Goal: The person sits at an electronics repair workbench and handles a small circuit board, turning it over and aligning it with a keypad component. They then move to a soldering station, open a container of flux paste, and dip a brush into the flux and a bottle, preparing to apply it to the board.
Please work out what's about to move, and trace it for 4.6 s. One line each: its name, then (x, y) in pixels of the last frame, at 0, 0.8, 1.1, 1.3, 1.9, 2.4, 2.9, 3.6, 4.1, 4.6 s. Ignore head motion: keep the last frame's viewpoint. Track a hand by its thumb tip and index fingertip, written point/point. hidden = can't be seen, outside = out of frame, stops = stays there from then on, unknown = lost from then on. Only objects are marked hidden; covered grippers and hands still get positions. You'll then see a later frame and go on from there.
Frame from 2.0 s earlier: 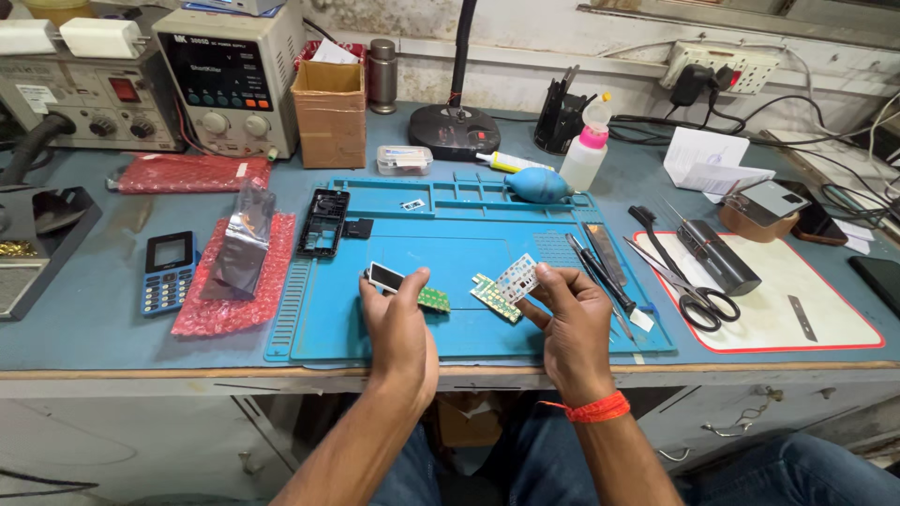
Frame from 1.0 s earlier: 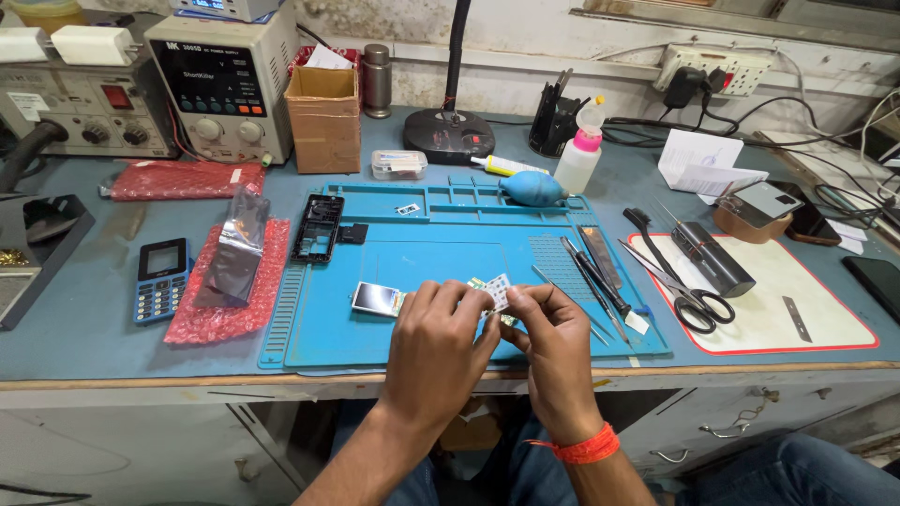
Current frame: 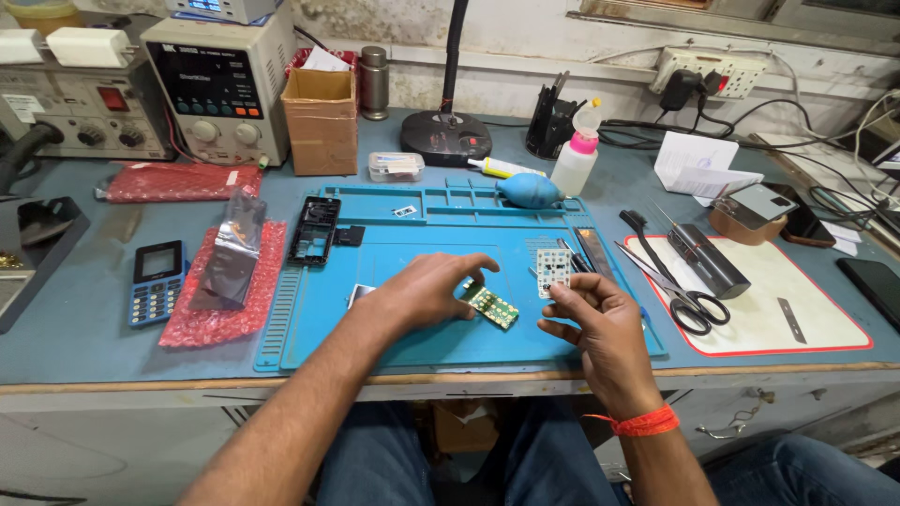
small green circuit board: (491, 305) (485, 285) (478, 281) (466, 271) (469, 282) (473, 281) (474, 279) (483, 277) (483, 275) (488, 270)
white keypad dome sheet: (554, 271) (507, 284) (496, 289) (489, 292) (482, 295) (479, 298) (479, 296) (485, 295) (485, 293) (490, 287)
left hand: (470, 319)/(496, 268) (477, 301)/(481, 229) (467, 282)/(471, 234) (447, 271)/(460, 227) (449, 288)/(458, 234) (450, 288)/(463, 236) (447, 284)/(461, 234) (453, 282)/(464, 232) (454, 283)/(464, 232) (460, 278)/(471, 235)
right hand: (560, 287)/(561, 286) (522, 293)/(515, 293) (511, 302)/(499, 297) (508, 307)/(498, 302) (503, 310)/(500, 299) (499, 313)/(497, 301) (498, 311)/(497, 301) (496, 309)/(495, 301) (495, 307)/(495, 296) (494, 304)/(501, 294)

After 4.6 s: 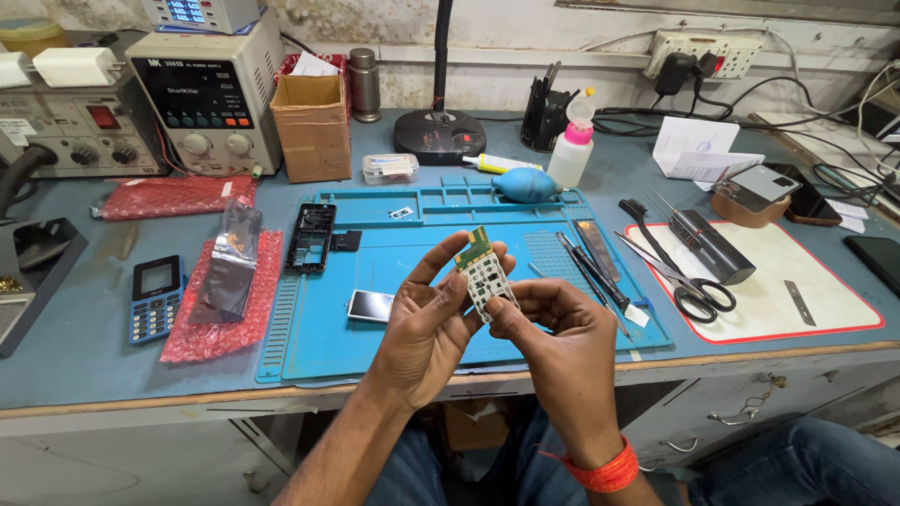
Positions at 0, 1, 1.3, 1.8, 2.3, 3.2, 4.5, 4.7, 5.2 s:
left hand: (458, 279)/(468, 235) (461, 282)/(468, 237) (458, 288)/(465, 241) (457, 288)/(462, 240) (455, 292)/(460, 245) stops
right hand: (495, 304)/(502, 293) (512, 297)/(510, 290) (505, 299)/(502, 290) (500, 302)/(496, 294) (495, 306)/(495, 296) (484, 311)/(489, 296) (476, 312)/(486, 292) stops

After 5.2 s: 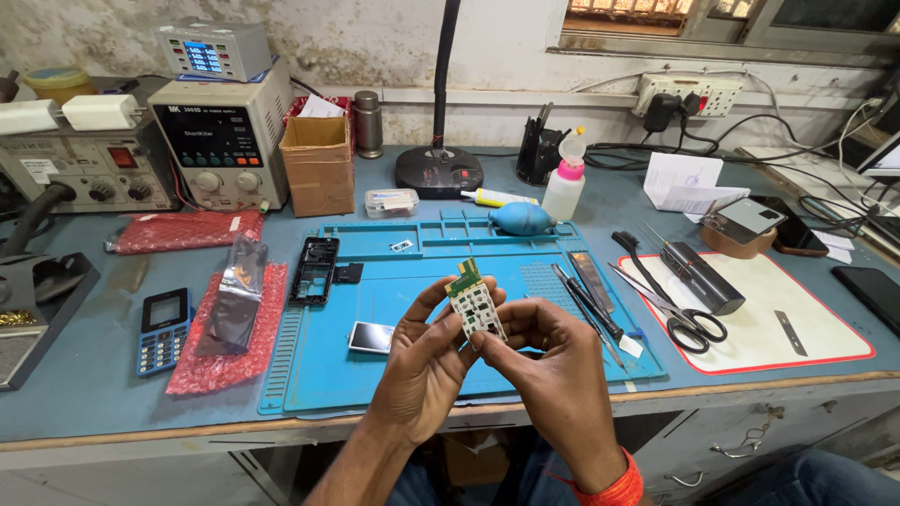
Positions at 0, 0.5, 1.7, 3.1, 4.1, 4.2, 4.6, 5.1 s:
small green circuit board: (474, 302) (473, 303) (477, 305) (480, 308) (482, 310) (482, 311) (482, 322) (483, 321)
white keypad dome sheet: (478, 313) (477, 314) (480, 316) (484, 319) (484, 320) (483, 321) (483, 335) (484, 333)
left hand: (455, 318)/(459, 280) (461, 322)/(460, 284) (462, 316)/(461, 286) (470, 317)/(466, 291) (478, 323)/(470, 279) (466, 310)/(471, 288) (474, 319)/(481, 307) (478, 324)/(483, 305)
right hand: (475, 338)/(483, 322) (476, 337)/(484, 321) (477, 331)/(487, 320) (489, 322)/(489, 311) stops

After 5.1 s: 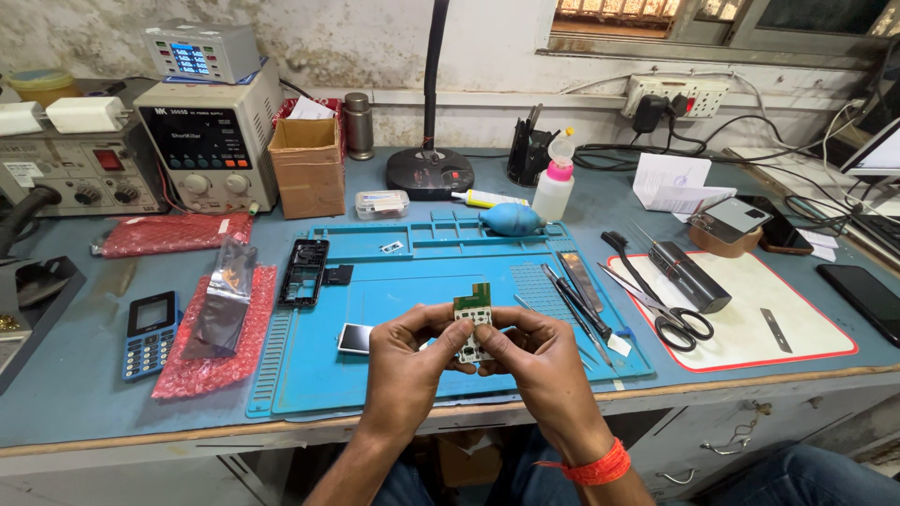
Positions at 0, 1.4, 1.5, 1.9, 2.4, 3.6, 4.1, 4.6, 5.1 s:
small green circuit board: (472, 322) (459, 313) (459, 313) (462, 315) (460, 318) (459, 328) (456, 326) (439, 292) (438, 291)
white keypad dome sheet: (474, 333) (466, 320) (467, 320) (468, 323) (463, 328) (463, 341) (462, 339) (476, 314) (463, 304)
left hand: (468, 325)/(473, 305) (454, 318)/(448, 325) (455, 319)/(448, 328) (473, 341)/(463, 323) (462, 344)/(449, 282) (455, 350)/(447, 283) (448, 344)/(442, 285) (416, 299)/(434, 268) (418, 297)/(432, 262)
right hand: (481, 328)/(468, 316) (474, 328)/(479, 304) (476, 329)/(480, 307) (481, 325)/(474, 331) (481, 332)/(474, 337) (480, 341)/(473, 343) (472, 342)/(477, 330) (490, 323)/(488, 314) (475, 312)/(493, 288)

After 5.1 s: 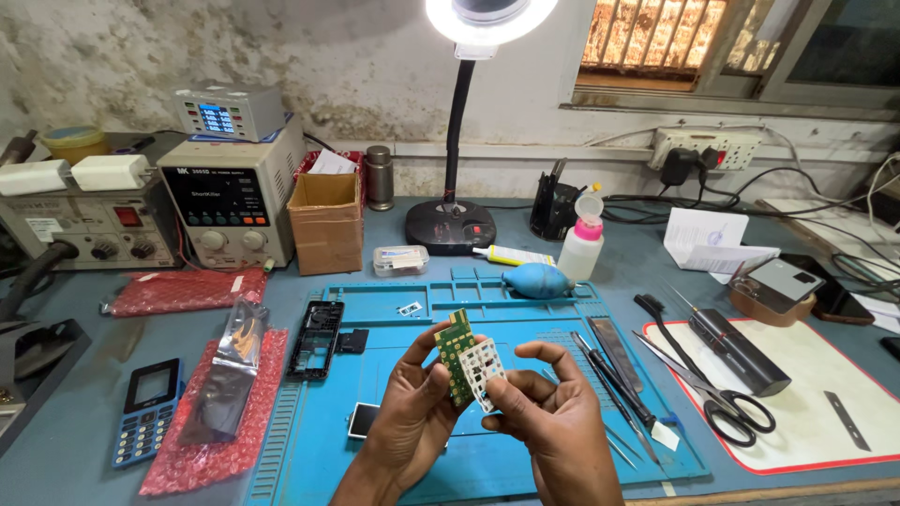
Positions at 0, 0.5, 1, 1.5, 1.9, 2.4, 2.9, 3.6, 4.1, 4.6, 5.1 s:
small green circuit board: (458, 360) (465, 366) (463, 367) (461, 368) (463, 370) (466, 372) (478, 366) (536, 272) (512, 257) (516, 262) (516, 265)
white keypad dome sheet: (485, 374) (470, 380) (468, 382) (467, 382) (467, 383) (469, 384) (481, 378) (538, 289) (516, 273) (519, 276) (519, 280)
left hand: (437, 368)/(452, 326) (441, 381)/(459, 332) (438, 386)/(457, 326) (439, 389)/(458, 323) (441, 391)/(459, 326) (447, 390)/(460, 326) (459, 376)/(459, 364) (503, 284)/(516, 258) (486, 262)/(516, 250) (475, 273)/(518, 245) (481, 276)/(527, 246)
right hand: (499, 385)/(518, 355) (486, 387)/(517, 357) (485, 390)/(519, 361) (483, 392)/(518, 359) (484, 391)/(518, 360) (485, 391)/(520, 360) (492, 385)/(526, 357) (551, 311)/(590, 285) (533, 285)/(556, 278) (536, 288)/(561, 285) (535, 288)/(562, 286)

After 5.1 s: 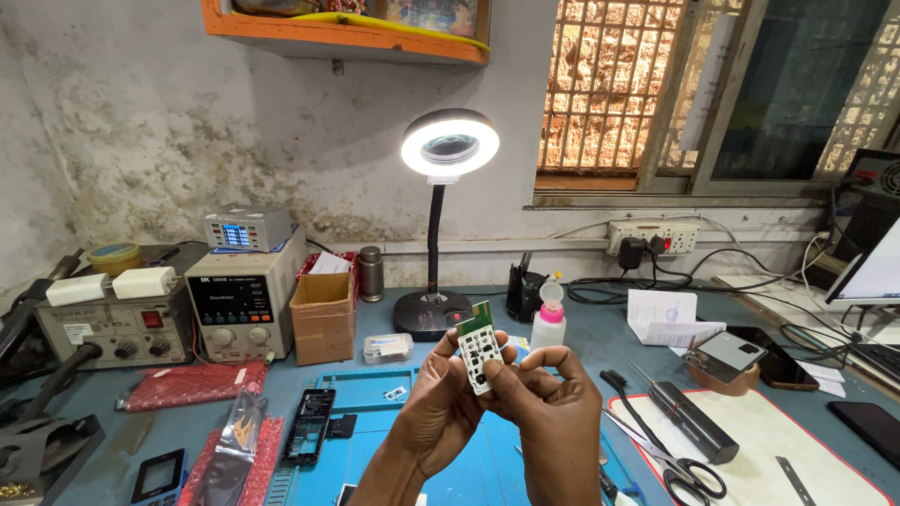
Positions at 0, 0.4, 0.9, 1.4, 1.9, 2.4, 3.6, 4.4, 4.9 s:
small green circuit board: (480, 346) (477, 348) (478, 348) (481, 349) (479, 350) (476, 359) (472, 363) (474, 361) (479, 359)
white keypad dome sheet: (482, 358) (481, 361) (481, 360) (483, 362) (482, 363) (481, 371) (476, 378) (478, 374) (481, 372)
left hand: (447, 357)/(489, 330) (452, 363)/(485, 332) (450, 361)/(484, 332) (453, 365)/(489, 338) (454, 363)/(489, 338) (458, 369)/(482, 343) (451, 371)/(476, 348) (457, 376)/(476, 347) (473, 385)/(474, 352)
right hand: (497, 365)/(520, 363) (494, 367)/(522, 364) (496, 368)/(522, 364) (497, 367)/(525, 364) (497, 369)/(525, 363) (494, 377)/(517, 363) (508, 378)/(505, 358) (497, 389)/(495, 379) (506, 385)/(503, 375)

